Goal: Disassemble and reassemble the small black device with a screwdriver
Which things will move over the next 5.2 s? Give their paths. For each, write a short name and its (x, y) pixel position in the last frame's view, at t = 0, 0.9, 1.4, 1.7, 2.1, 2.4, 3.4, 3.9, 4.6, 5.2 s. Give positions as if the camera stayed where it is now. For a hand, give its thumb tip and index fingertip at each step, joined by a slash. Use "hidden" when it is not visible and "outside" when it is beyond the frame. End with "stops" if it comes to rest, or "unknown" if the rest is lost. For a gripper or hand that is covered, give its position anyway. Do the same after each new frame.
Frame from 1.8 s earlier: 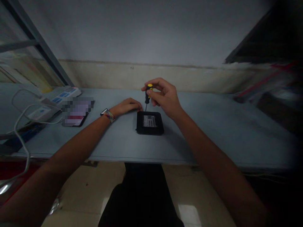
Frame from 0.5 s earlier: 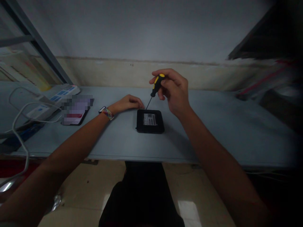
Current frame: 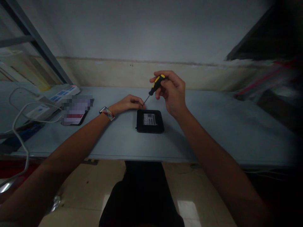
black and yellow screwdriver: (153, 90) (154, 91) (159, 95) (165, 98) (170, 105) (171, 106) (169, 110) (168, 111) (171, 111) (171, 111)
tiny black screw: (143, 105) hidden hidden hidden hidden (120, 106) stops
left hand: (143, 108)/(144, 109) (128, 107)/(130, 107) (117, 109)/(117, 108) (117, 103)/(116, 103) (152, 134)/(158, 118) (157, 137)/(162, 118) stops
right hand: (160, 74)/(155, 75) (162, 74)/(157, 76) (165, 76)/(158, 79) (170, 81)/(162, 83) (172, 94)/(164, 94) (173, 97)/(166, 94) (170, 107)/(175, 101) (174, 108)/(169, 106) (167, 110)/(177, 103) (174, 104)/(169, 107)

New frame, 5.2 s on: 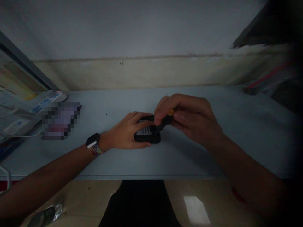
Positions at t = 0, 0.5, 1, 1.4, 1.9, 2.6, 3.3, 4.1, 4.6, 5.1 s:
black and yellow screwdriver: (162, 124) (161, 123) (166, 124) (163, 125) (164, 124) (163, 121) (160, 119) (165, 116) (168, 114) (162, 120)
right hand: (166, 115)/(160, 117) (164, 120)/(158, 116) (160, 125)/(168, 110) (167, 125)/(160, 120) (157, 126)/(166, 112) (158, 122)/(166, 108) (158, 118)/(163, 106) (171, 104)/(164, 99) (174, 101)/(169, 98) (161, 117)/(168, 105)

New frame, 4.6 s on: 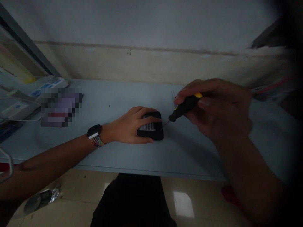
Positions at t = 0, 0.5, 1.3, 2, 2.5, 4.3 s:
black and yellow screwdriver: (180, 111) (173, 117) (173, 119) (172, 118) (173, 116) (167, 119)
left hand: (154, 145)/(162, 122) (153, 145)/(161, 121) (154, 144)/(162, 122) (153, 144)/(162, 122) (153, 144)/(162, 122) (152, 136)/(156, 122)
right hand: (189, 97)/(185, 93) (173, 113)/(181, 101) (171, 119)/(177, 105) (171, 118)/(176, 104) (172, 113)/(169, 100) (155, 105)/(155, 102)

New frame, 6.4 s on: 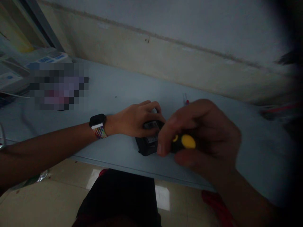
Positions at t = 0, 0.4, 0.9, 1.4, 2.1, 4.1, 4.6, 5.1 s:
black and yellow screwdriver: (174, 145) (170, 144) (178, 144) (173, 142) (173, 145) (175, 138) (176, 137) (185, 121)
right hand: (174, 157)/(169, 134) (173, 144)/(171, 141) (164, 150)/(173, 130) (189, 128)/(171, 143) unknown

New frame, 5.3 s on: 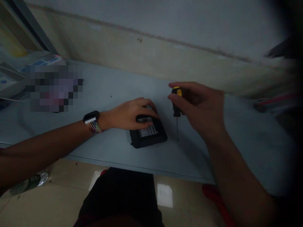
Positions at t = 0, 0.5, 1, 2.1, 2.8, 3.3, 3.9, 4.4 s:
black and yellow screwdriver: (177, 111) (170, 116) stops
small purple and red screwdriver: hidden hidden (186, 102) (165, 165) (153, 159) (146, 156) (144, 158) (144, 153)
left hand: (150, 123)/(160, 119) (150, 118)/(158, 116) (151, 123)/(161, 120) (151, 128)/(161, 126) (151, 128)/(161, 126) (150, 128)/(162, 125) (136, 138)/(163, 123) (134, 138)/(161, 121)
right hand: (168, 96)/(168, 86) (168, 97)/(167, 93) (186, 105)/(181, 103) (155, 155)/(150, 152) (151, 148)/(152, 159) (146, 158)/(143, 154) (145, 157)/(141, 154) (144, 153)/(141, 152)

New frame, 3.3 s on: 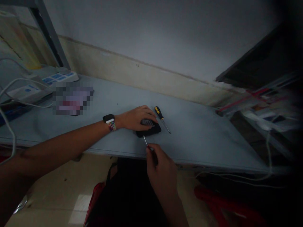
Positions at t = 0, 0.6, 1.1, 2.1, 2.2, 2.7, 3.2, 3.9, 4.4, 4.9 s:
small purple and red screwdriver: (149, 148) (148, 150) (147, 147) (150, 146) (150, 146) (154, 146) (157, 146) (154, 145) (157, 144) (167, 142)
left hand: (150, 127)/(159, 124) (140, 135)/(160, 123) (138, 136)/(158, 121) (140, 137)/(158, 122) (140, 137)/(158, 122) (140, 137)/(158, 123) (141, 137)/(159, 123) (140, 137)/(158, 122) (140, 137)/(157, 120) (141, 138)/(156, 118)
right hand: (149, 149)/(146, 148) (148, 148)/(145, 148) (147, 146)/(145, 146) (150, 144)/(148, 145) (149, 144)/(147, 145) (155, 144)/(152, 146) (155, 145)/(152, 145) (154, 143)/(151, 145) (158, 142)/(155, 142) (168, 141)/(166, 140)

